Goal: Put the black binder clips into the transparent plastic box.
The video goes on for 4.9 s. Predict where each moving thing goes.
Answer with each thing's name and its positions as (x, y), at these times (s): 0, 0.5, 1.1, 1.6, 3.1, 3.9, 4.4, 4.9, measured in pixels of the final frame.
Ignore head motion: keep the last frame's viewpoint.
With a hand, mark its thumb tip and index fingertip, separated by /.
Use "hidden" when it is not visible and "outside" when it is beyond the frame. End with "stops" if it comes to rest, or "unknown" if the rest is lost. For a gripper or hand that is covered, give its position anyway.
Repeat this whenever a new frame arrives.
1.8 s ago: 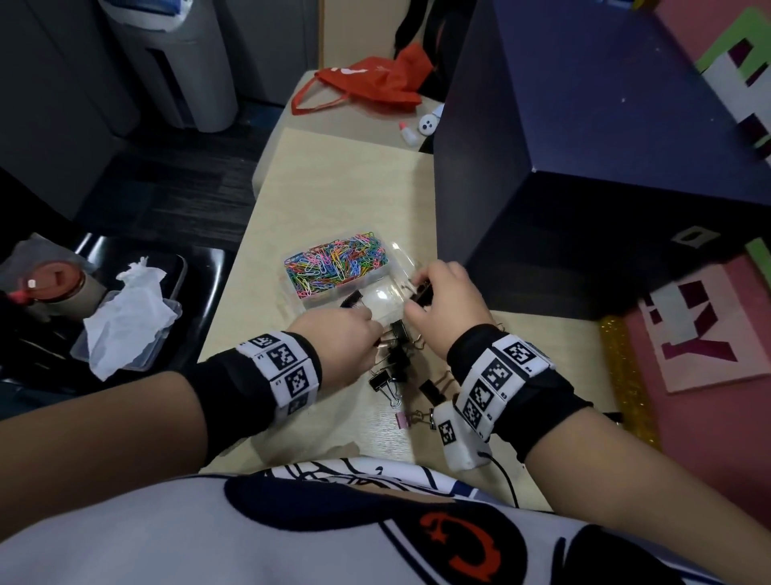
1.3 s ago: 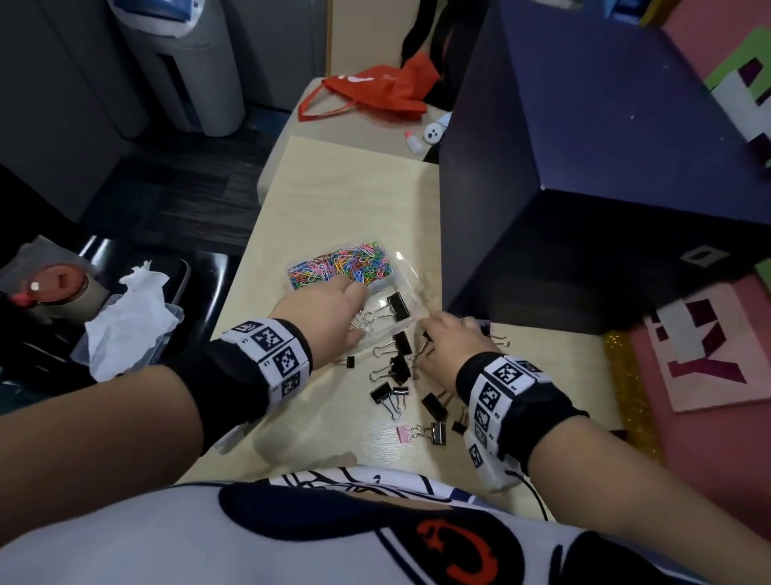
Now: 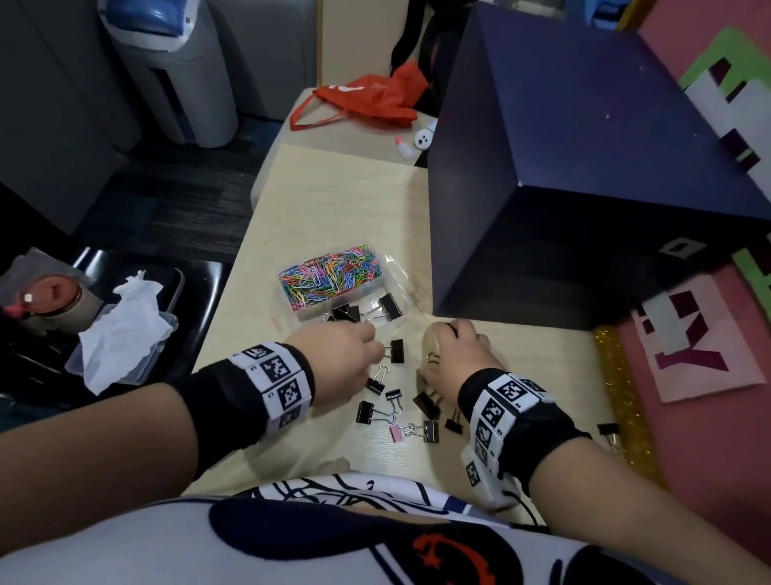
black binder clip: (608, 429) (608, 429) (608, 429) (608, 429) (608, 429) (608, 429) (608, 429) (544, 416)
black binder clip: (454, 426) hidden hidden hidden (435, 383) (422, 349) hidden hidden
black binder clip: (375, 386) (364, 357) (351, 321) hidden hidden hidden hidden hidden
black binder clip: (432, 358) (418, 371) (386, 308) hidden hidden hidden hidden hidden
left hand: (367, 364)/(375, 351) (337, 391)/(360, 377) (326, 337)/(334, 325) (370, 412)/(389, 402) (392, 400)/(393, 378) (356, 344)/(352, 344) (369, 355)/(365, 351) (431, 438)/(445, 431)
right hand: (426, 363)/(433, 332) (420, 374)/(421, 368) (393, 312)/(392, 301) (415, 376)/(398, 355) (434, 418)/(427, 378) (430, 360)/(433, 351) (451, 341)/(464, 320) (536, 402)/(583, 411)

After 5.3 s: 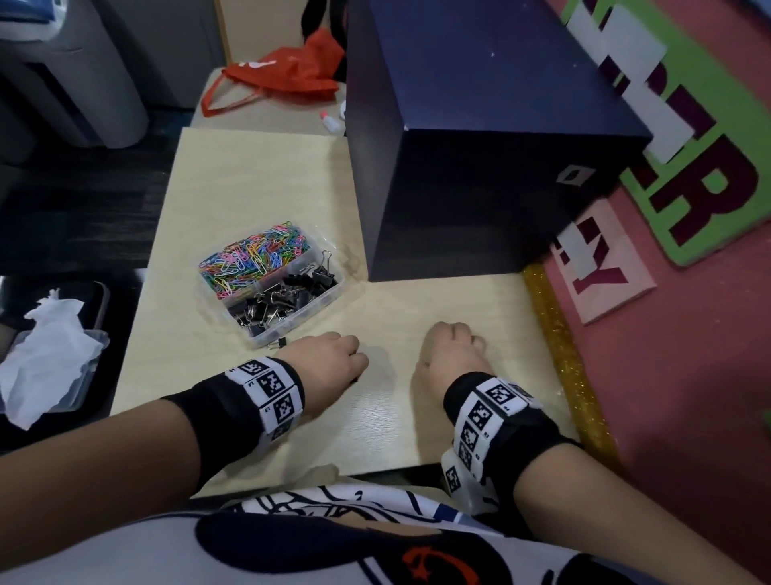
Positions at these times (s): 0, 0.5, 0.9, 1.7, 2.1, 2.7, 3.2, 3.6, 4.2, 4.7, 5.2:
transparent plastic box: (270, 282) (270, 282) (270, 282) (270, 282) (270, 282) (272, 291) (316, 334) (329, 348) (331, 354) stops
black binder clip: (429, 356) (362, 355) (333, 294) hidden hidden hidden hidden hidden hidden hidden hidden
left hand: (343, 376)/(357, 366) (318, 368)/(323, 360) (284, 308)/(291, 302) (251, 367)/(268, 354) (282, 375)/(287, 364) (280, 359)/(261, 370) (270, 304)/(276, 288) (268, 327)/(279, 300) (268, 335)/(278, 303) (267, 336)/(277, 307) (267, 336)/(275, 311)
right hand: (435, 357)/(440, 333) (370, 361)/(360, 350) (334, 302)/(340, 288) (334, 363)/(326, 355) (325, 325)/(327, 319) (338, 327)/(317, 316) (368, 368)/(345, 338) (380, 319)/(355, 282) (380, 332)/(365, 316) (363, 317)/(353, 288) (377, 330)/(360, 330)

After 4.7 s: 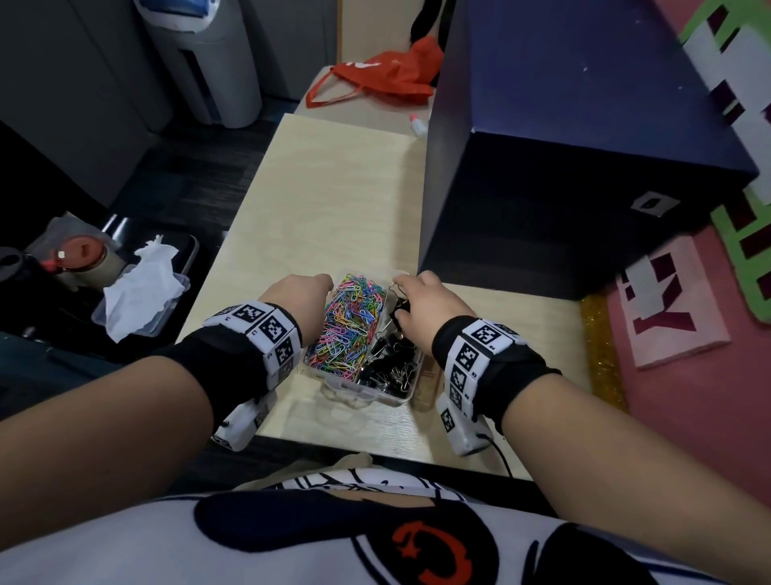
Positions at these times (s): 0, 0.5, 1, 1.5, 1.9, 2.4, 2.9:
right hand: (401, 308)/(398, 279) (411, 322)/(396, 320) (406, 329)/(390, 308) (409, 320)/(389, 292) (421, 332)/(406, 320) (420, 334)/(406, 316) (428, 321)/(437, 321)

